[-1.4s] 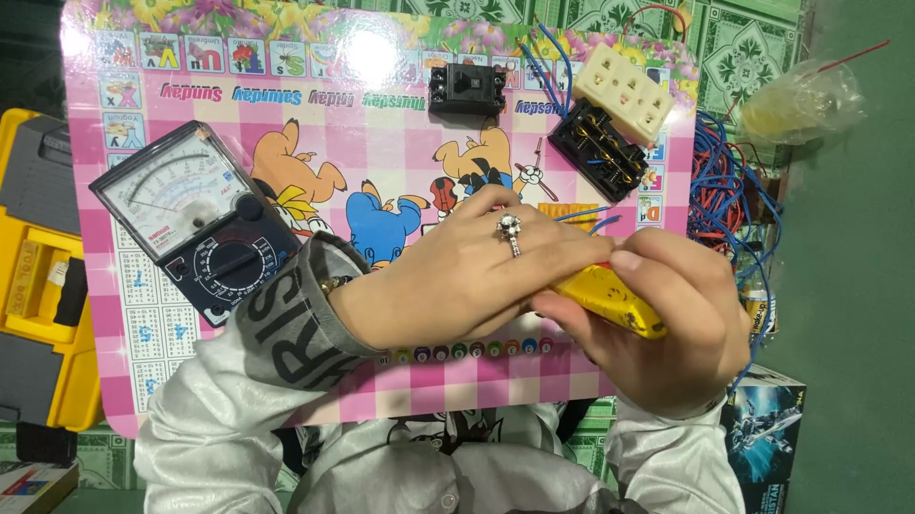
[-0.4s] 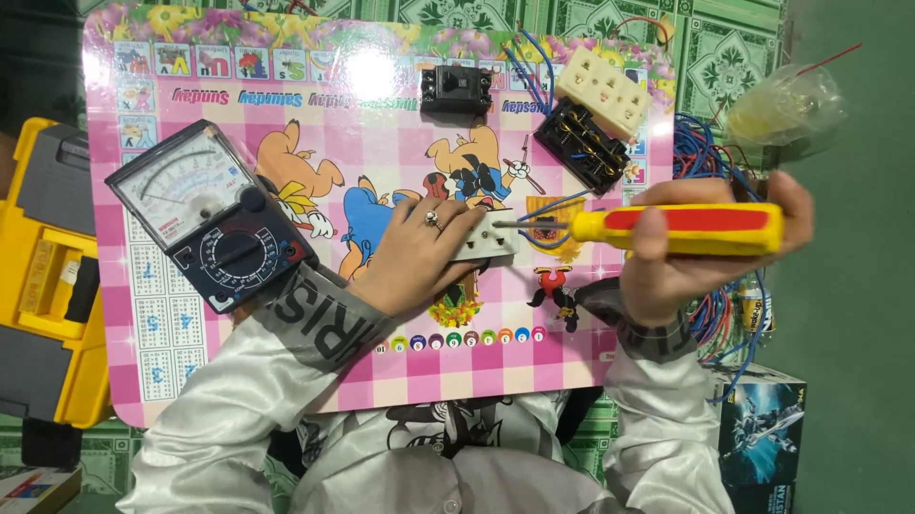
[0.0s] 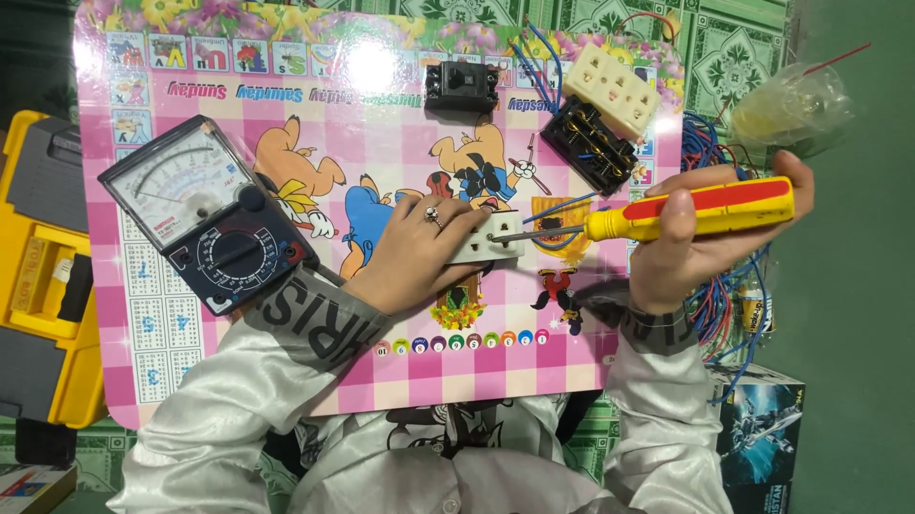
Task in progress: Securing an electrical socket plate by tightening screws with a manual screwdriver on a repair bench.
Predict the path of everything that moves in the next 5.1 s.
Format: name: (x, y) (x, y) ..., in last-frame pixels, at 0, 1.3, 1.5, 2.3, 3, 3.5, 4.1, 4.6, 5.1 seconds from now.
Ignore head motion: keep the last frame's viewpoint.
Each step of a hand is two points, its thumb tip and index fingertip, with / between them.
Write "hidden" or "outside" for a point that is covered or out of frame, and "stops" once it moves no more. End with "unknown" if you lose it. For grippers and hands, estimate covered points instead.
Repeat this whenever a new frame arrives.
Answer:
yellow and red screwdriver: (665, 216) (556, 268) (572, 248) (569, 276) (563, 294) (584, 290) (598, 290) (586, 296) (583, 317)
left hand: (482, 266)/(484, 212) (487, 261)/(485, 215) (486, 262)/(486, 214) (569, 358)/(596, 233) (597, 333)/(642, 264) (550, 320)/(608, 197) (556, 305)/(604, 248) (576, 322)/(593, 258) (553, 317)/(582, 274)
right hand: (686, 188)/(770, 163) (522, 280)/(569, 251) (545, 261)/(600, 216) (567, 297)/(592, 269) (573, 366)/(568, 304) (573, 326)/(573, 300) (579, 321)/(587, 305) (559, 334)/(622, 301) (550, 341)/(613, 311)

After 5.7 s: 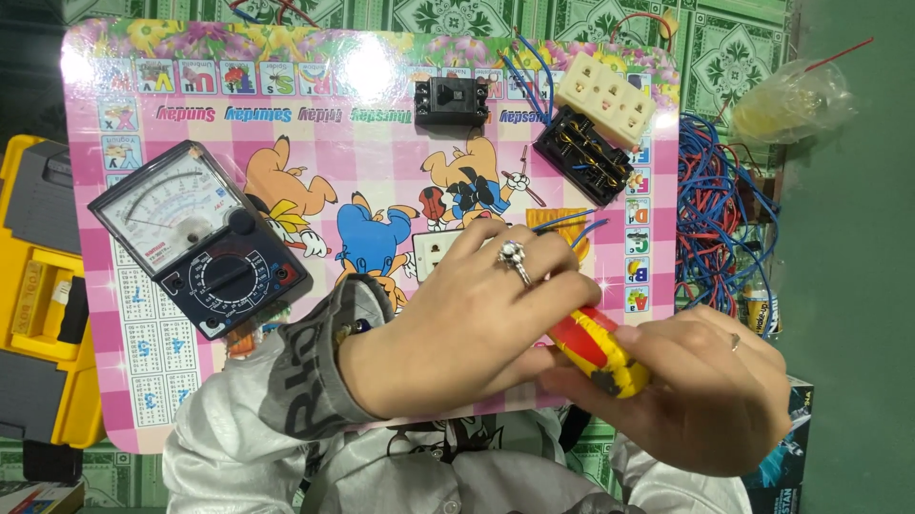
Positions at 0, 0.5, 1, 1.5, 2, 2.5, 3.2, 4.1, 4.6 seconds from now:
yellow and red screwdriver: (586, 343) (566, 362) (574, 367) (575, 364) (582, 359) (584, 364) (586, 349) stops
left hand: (561, 351)/(579, 301) (546, 313)/(578, 305) (584, 356)/(581, 310) (584, 386)/(595, 306) (574, 383)/(584, 311) (568, 373)/(586, 307) (545, 344)/(585, 300) (564, 340)/(594, 298) (551, 331)/(583, 297)
right hand: (540, 386)/(621, 344) (526, 382)/(579, 334) (526, 378)/(583, 333) (523, 368)/(578, 339) (529, 361)/(604, 359) (546, 361)/(587, 334) (580, 363)/(601, 328) (541, 359)/(610, 351) (558, 351)/(586, 322)

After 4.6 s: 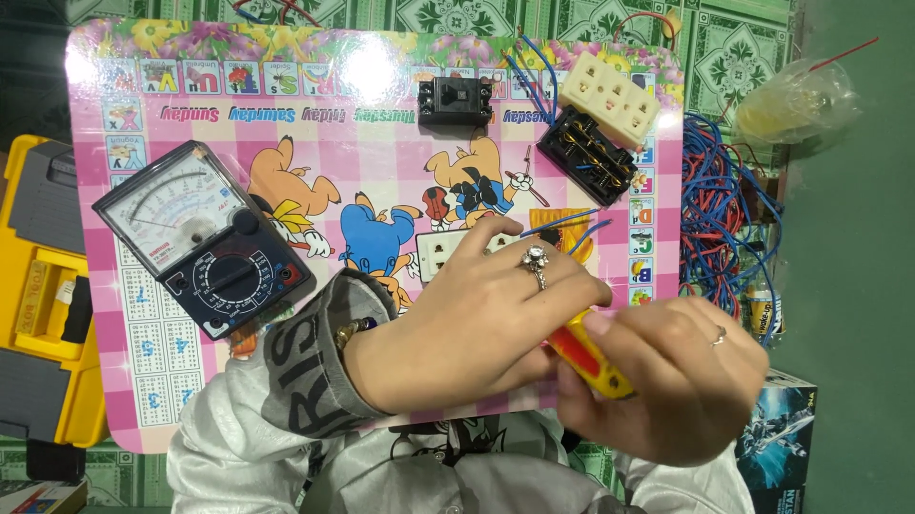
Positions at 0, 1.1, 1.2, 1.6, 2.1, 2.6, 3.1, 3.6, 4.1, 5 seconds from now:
left hand: (553, 333)/(585, 300) (577, 331)/(587, 302) (571, 327)/(587, 299) (563, 316)/(586, 300) (571, 317)/(579, 298) (584, 324)/(579, 298) (587, 318)/(577, 303) (582, 321)/(577, 305) (594, 326)/(582, 297) (573, 325)/(580, 302)
right hand: (560, 354)/(588, 324) (546, 376)/(590, 338) (568, 392)/(585, 334) (580, 376)/(589, 330) (572, 375)/(582, 335) (551, 383)/(582, 337) (521, 399)/(586, 342) (559, 381)/(573, 340) (539, 368)/(605, 339) (545, 370)/(615, 345)

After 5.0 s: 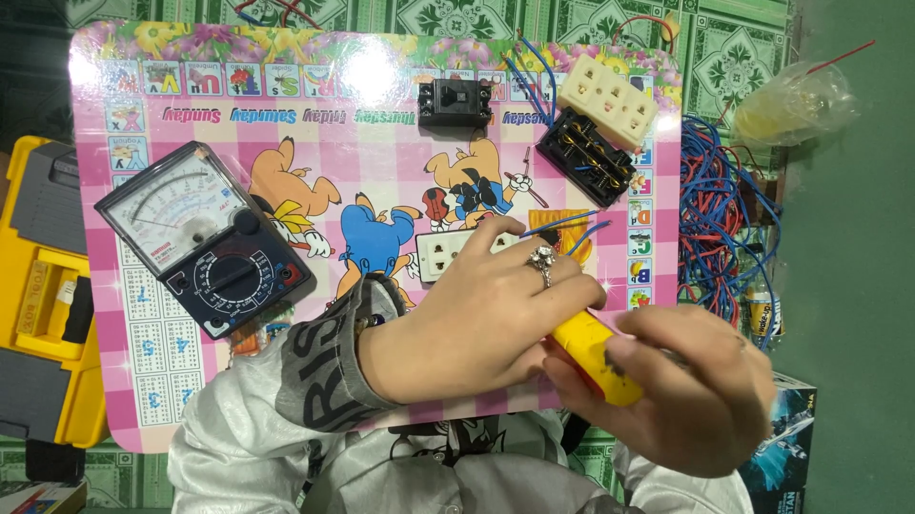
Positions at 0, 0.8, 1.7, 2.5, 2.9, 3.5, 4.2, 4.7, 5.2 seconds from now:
yellow and red screwdriver: (586, 347) (576, 354) (564, 361) (571, 355) (569, 350) (562, 358) (573, 344) (576, 359) (580, 348)
left hand: (573, 324)/(579, 301) (581, 321)/(582, 297) (551, 333)/(576, 304) (552, 319)/(576, 303) (568, 321)/(578, 299) (575, 330)/(582, 306) (565, 335)/(586, 301) (590, 360)/(601, 323) (574, 374)/(619, 311)
right hand: (545, 369)/(614, 343) (532, 377)/(585, 333) (530, 365)/(565, 331) (524, 388)/(582, 345) (536, 366)/(582, 337) (552, 373)/(567, 337) (548, 355)/(579, 330) (555, 369)/(575, 338) (571, 372)/(606, 335)

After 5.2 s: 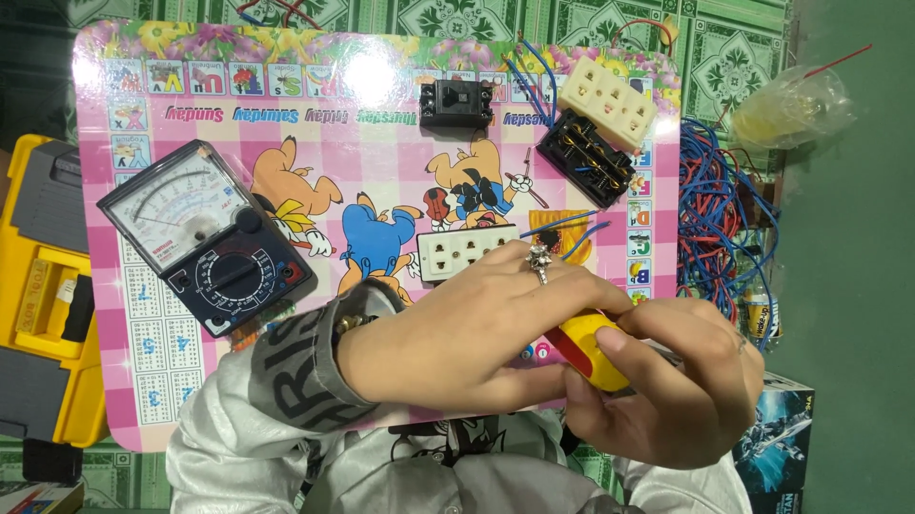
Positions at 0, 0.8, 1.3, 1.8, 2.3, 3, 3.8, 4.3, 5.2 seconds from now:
yellow and red screwdriver: (583, 347) (572, 355) (577, 355) (577, 361) (579, 367) (576, 361) (573, 363) (570, 363) (572, 370)
left hand: (577, 372)/(623, 310) (585, 366)/(596, 324) (588, 368)/(610, 329) (590, 364)/(605, 335) (592, 394)/(608, 335) (582, 382)/(595, 324) (590, 380)/(587, 333) (563, 368)/(585, 331) (571, 385)/(582, 327)
right hand: (574, 371)/(609, 334) (542, 374)/(581, 337) (551, 372)/(585, 341) (549, 381)/(587, 352) (547, 385)/(589, 342) (556, 380)/(594, 353) (547, 384)/(585, 352) (540, 384)/(576, 352) (557, 386)/(570, 347)

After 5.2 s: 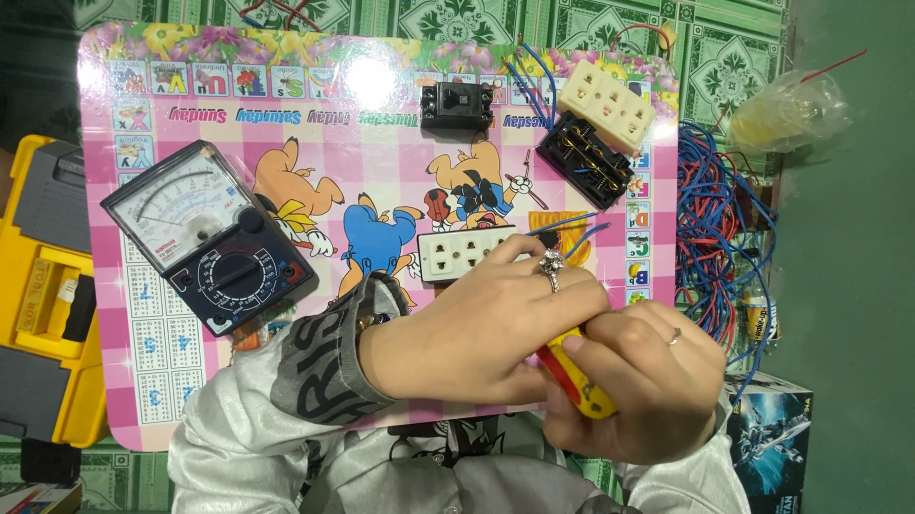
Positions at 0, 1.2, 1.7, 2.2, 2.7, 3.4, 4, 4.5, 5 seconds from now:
yellow and red screwdriver: (570, 368) (568, 366) (564, 380) (562, 380) (561, 381) (578, 339) (584, 353) (600, 334) (592, 351)
left hand: (569, 383)/(580, 326) (551, 365)/(585, 323) (556, 363)/(582, 329) (562, 360)/(585, 327) (556, 359)/(588, 327) (584, 364)/(594, 318) (594, 369)/(594, 328) (583, 357)/(620, 316) (588, 392)/(624, 336)
right hand: (556, 384)/(568, 345) (556, 394)/(580, 360) (523, 388)/(557, 342) (528, 383)/(557, 343) (526, 377)/(555, 342) (542, 356)/(581, 331) (545, 354)/(571, 331) (554, 382)/(576, 334) (549, 388)/(569, 343)

